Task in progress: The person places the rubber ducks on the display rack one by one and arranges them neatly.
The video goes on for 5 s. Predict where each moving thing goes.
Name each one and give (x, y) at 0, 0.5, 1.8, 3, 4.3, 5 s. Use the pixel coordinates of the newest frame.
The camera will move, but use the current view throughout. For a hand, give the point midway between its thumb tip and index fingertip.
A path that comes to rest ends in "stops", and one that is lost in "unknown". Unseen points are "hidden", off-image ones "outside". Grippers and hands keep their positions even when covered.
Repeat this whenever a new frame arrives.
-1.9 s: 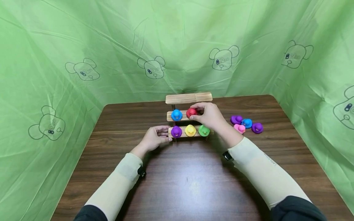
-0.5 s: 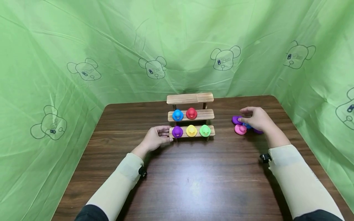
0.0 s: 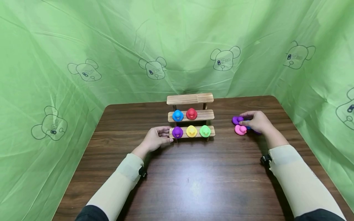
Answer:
purple rubber duck: (237, 120) (239, 118) (226, 111) (204, 113) stops
right hand: (240, 119) (241, 116) (225, 110) (202, 113) (217, 111) (240, 117)

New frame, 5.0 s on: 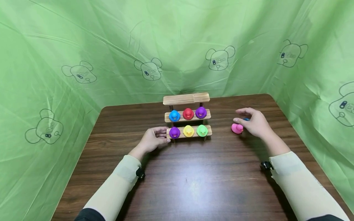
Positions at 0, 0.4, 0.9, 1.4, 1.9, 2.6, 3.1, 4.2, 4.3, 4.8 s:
pink rubber duck: (237, 128) (237, 128) (237, 128) (237, 127) (235, 119) (218, 106) (200, 99) (176, 98) stops
right hand: (236, 116) (238, 125) (239, 129) (238, 127) (236, 118) (219, 104) (199, 98) (172, 96) (170, 97) (169, 99)

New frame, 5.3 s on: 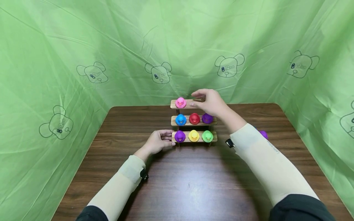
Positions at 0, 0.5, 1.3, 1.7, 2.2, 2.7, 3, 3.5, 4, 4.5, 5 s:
blue rubber duck: (251, 131) (251, 131) (251, 131) (250, 130) (250, 129) (241, 115) (232, 109) (218, 101) (203, 100) (195, 102) (195, 102)
right hand: (190, 99) (223, 103) (249, 124) (249, 129) (249, 128) (239, 115) (230, 108) (216, 100) (201, 99) (192, 100) (198, 100)

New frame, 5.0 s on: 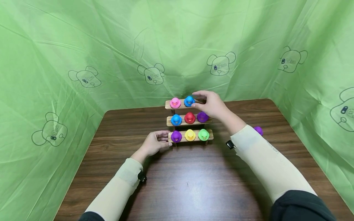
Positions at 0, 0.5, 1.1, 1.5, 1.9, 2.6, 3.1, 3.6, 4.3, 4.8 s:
purple rubber duck: (258, 131) (258, 131) (258, 131) (257, 131) (256, 131) (252, 124) (238, 112) (224, 102) (207, 99) (203, 101)
right hand: (192, 99) (227, 105) (252, 122) (255, 131) (256, 132) (251, 123) (237, 113) (222, 102) (204, 97) (201, 99)

